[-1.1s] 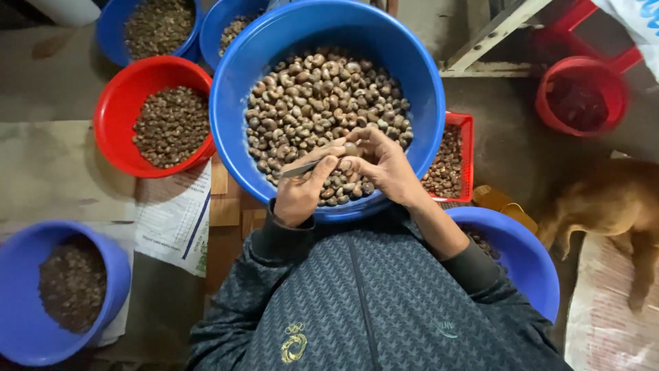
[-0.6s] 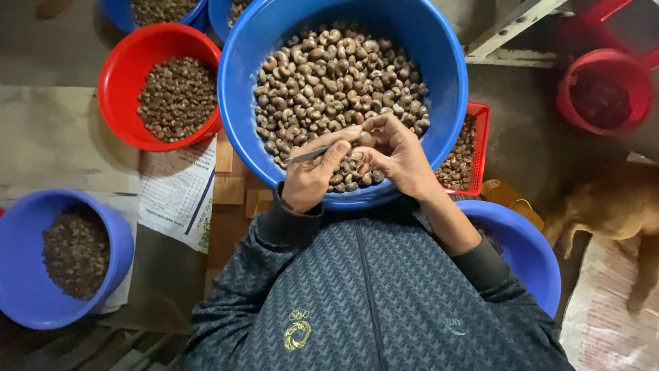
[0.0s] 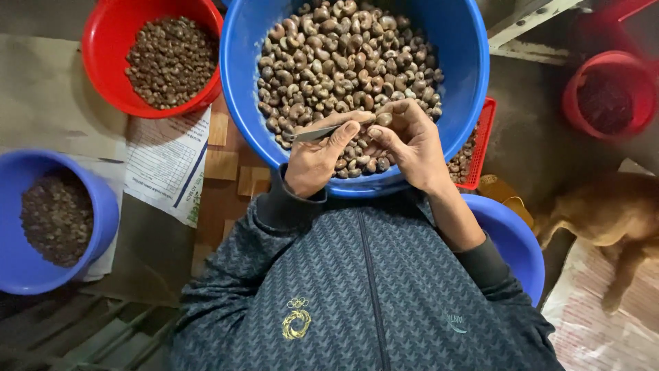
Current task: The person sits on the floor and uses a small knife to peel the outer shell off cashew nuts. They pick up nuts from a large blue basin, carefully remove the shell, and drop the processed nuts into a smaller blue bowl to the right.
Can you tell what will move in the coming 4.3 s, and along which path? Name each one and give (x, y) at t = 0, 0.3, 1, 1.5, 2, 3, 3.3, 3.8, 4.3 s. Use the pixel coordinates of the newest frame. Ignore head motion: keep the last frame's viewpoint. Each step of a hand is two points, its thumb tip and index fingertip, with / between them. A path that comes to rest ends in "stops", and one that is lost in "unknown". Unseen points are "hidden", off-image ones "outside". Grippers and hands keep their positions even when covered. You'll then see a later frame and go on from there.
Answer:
small metal knife: (316, 134) (318, 131) (289, 119) (286, 79) (305, 27) (304, 49) (307, 50) (299, 47) (299, 46)
left hand: (359, 125)/(369, 113) (362, 126)/(370, 115) (325, 118)/(329, 106) (319, 76)/(330, 65) (334, 22)/(335, 9) (340, 40)/(344, 20) (342, 44)/(347, 25) (336, 43)/(342, 20) (335, 43)/(342, 20)
right hand: (374, 130)/(381, 113) (388, 129)/(398, 111) (462, 229)/(470, 224) (412, 66)/(413, 49) (373, 60)/(380, 52) (355, 40)/(364, 26) (349, 47)/(345, 23) (347, 51)/(352, 22) (341, 60)/(351, 24)

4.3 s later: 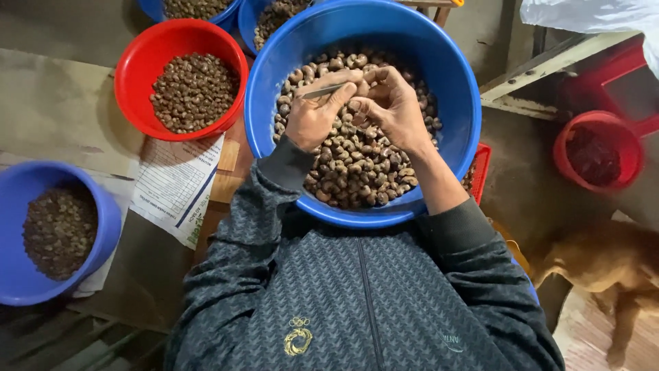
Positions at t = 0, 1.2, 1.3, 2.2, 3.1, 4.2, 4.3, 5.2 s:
right hand: (355, 105)/(365, 80) (437, 97)/(444, 85) (481, 136)/(496, 126) (463, 109)/(465, 97) (374, 93)/(364, 78) (370, 100)/(368, 80) (371, 102)/(373, 74) (390, 87)/(375, 72)

